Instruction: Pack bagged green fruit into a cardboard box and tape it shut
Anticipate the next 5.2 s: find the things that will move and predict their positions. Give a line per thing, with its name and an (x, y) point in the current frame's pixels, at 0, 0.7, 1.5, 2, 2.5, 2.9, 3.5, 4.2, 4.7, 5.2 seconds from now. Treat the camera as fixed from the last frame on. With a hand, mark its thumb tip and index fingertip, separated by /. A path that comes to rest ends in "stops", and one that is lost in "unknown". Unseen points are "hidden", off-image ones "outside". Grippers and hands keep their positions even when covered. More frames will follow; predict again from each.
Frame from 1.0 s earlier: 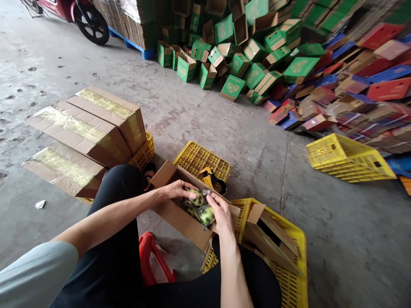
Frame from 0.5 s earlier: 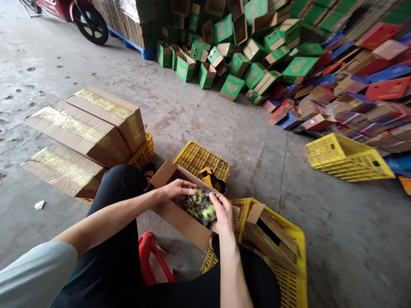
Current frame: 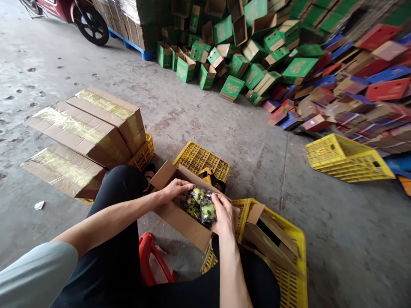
bagged green fruit: (200, 198) (195, 198) (193, 199) (194, 197) (198, 194) (197, 192) (195, 191) (199, 188) (199, 188) (199, 196)
left hand: (195, 185)/(196, 189) (197, 189)/(193, 192) (197, 190)/(195, 195) (198, 187)/(198, 201) (197, 185)/(198, 188) (197, 183)/(196, 187) (193, 174)/(198, 185) (189, 167)/(202, 182) (189, 167)/(203, 183) (192, 172)/(201, 184)
right hand: (213, 193)/(211, 197) (212, 193)/(208, 192) (212, 194)/(211, 191) (206, 198)/(200, 190) (210, 194)/(209, 190) (214, 195)/(211, 184) (208, 196)/(205, 190) (213, 192)/(211, 192) (201, 198)/(208, 180) (211, 194)/(204, 191)

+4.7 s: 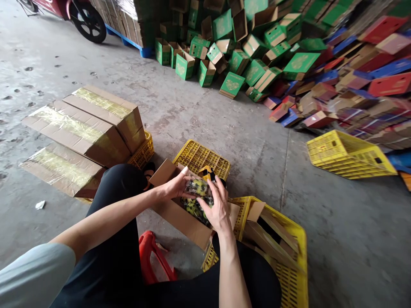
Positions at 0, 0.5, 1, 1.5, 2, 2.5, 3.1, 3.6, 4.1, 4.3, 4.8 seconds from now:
bagged green fruit: (198, 187) (199, 194) (200, 192) (198, 190) (203, 194) (200, 193) (194, 200) hidden hidden hidden hidden
bagged green fruit: hidden hidden hidden hidden hidden hidden hidden (206, 208) (200, 202) (201, 204) (200, 197)
left hand: (189, 165)/(203, 181) (192, 170)/(201, 182) (198, 183)/(200, 185) (196, 178)/(199, 179) (199, 187)/(203, 184) (198, 183)/(197, 188) (195, 201)/(193, 199) unknown
right hand: (201, 196)/(208, 178) (211, 192)/(204, 189) unknown

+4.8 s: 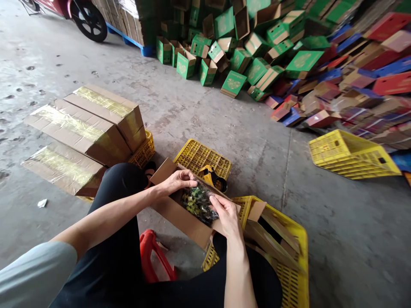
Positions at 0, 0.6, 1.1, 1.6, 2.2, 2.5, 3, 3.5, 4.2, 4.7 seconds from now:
bagged green fruit: (200, 196) (198, 194) (203, 197) (202, 197) (198, 196) (195, 202) (178, 181) hidden hidden hidden
bagged green fruit: hidden hidden hidden hidden hidden hidden (208, 206) (202, 200) (203, 194) (201, 194)
left hand: (199, 184)/(192, 181) (195, 171)/(197, 187) (196, 195)/(199, 189) (199, 193)/(206, 186) (198, 183)/(203, 187) (193, 195)/(201, 186) (178, 184)/(178, 186) (199, 184)/(201, 191) (199, 187)/(202, 185) (199, 185)/(202, 182)
right hand: (210, 196)/(207, 192) (213, 198)/(208, 191) (219, 194)/(217, 187) (213, 196)/(211, 192) (209, 197)/(205, 191) (208, 198)/(206, 189) (198, 210)/(193, 204) (213, 199)/(209, 197) (213, 199)/(210, 199) (215, 196)/(214, 194)

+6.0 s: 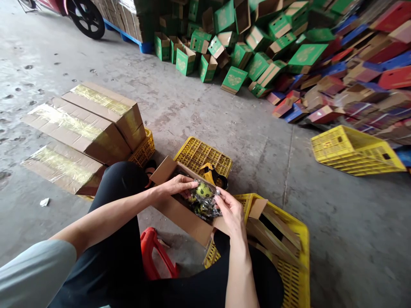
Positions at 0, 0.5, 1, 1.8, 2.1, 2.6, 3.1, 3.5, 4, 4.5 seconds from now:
bagged green fruit: (204, 191) (203, 191) (198, 194) (179, 178) (180, 180) (174, 176) stops
bagged green fruit: hidden hidden hidden (211, 206) (209, 207) (203, 206) (204, 194) stops
left hand: (200, 184)/(200, 189) (199, 186)/(200, 187) (196, 200)/(198, 189) (182, 182)/(184, 177) (186, 180)/(185, 177) (203, 200)/(207, 193) (201, 197)/(206, 181) (200, 186)/(200, 182) (199, 180)/(196, 178) (199, 175)/(204, 181)
right hand: (215, 194)/(215, 187) (215, 195)/(213, 191) (212, 194)/(210, 189) (217, 204)/(219, 197) (221, 206)/(212, 196) (214, 203)/(208, 199) (216, 196)/(214, 193) (219, 194)/(217, 189) (221, 192)/(220, 188) (224, 196)/(221, 191)

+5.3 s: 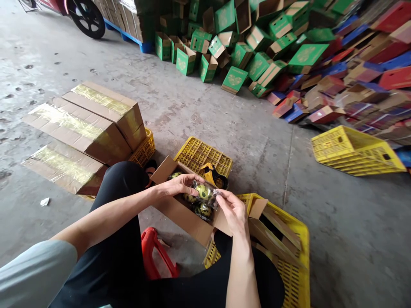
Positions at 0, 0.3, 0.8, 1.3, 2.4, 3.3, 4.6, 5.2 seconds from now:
bagged green fruit: (204, 191) (203, 190) (201, 196) (183, 181) (188, 187) hidden hidden hidden
bagged green fruit: hidden hidden hidden (200, 203) (199, 198) (205, 193) stops
left hand: (200, 195)/(204, 183) (200, 195)/(208, 181) (199, 193)/(205, 185) (181, 185)/(189, 176) (187, 197)/(189, 189) (201, 189)/(202, 184) (198, 197)/(205, 181) (200, 188)/(199, 183)
right hand: (217, 194)/(215, 190) (218, 195)/(215, 193) (216, 196)/(213, 197) (204, 200)/(197, 195) (207, 201)/(204, 200) (214, 199)/(213, 193) (220, 192)/(217, 185) (220, 191)/(219, 190)

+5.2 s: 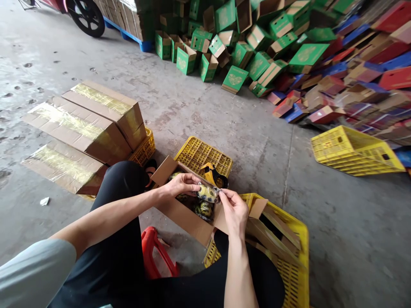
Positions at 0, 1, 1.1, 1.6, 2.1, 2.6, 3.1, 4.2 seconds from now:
bagged green fruit: (207, 192) (202, 195) (202, 197) (198, 194) (189, 182) (186, 179) hidden hidden
bagged green fruit: hidden hidden hidden hidden (202, 196) (204, 191) (205, 198) (203, 188)
left hand: (201, 188)/(199, 183) (200, 185)/(204, 183) (201, 191)/(205, 187) (198, 194)/(204, 187) (188, 187)/(195, 177) (189, 188)/(188, 186) unknown
right hand: (221, 191)/(220, 190) (219, 195)/(219, 194) (219, 196)/(218, 194) (211, 195)/(210, 185) (205, 200)/(202, 192) (210, 193)/(209, 189) (221, 199)/(218, 198) (217, 191)/(218, 184)

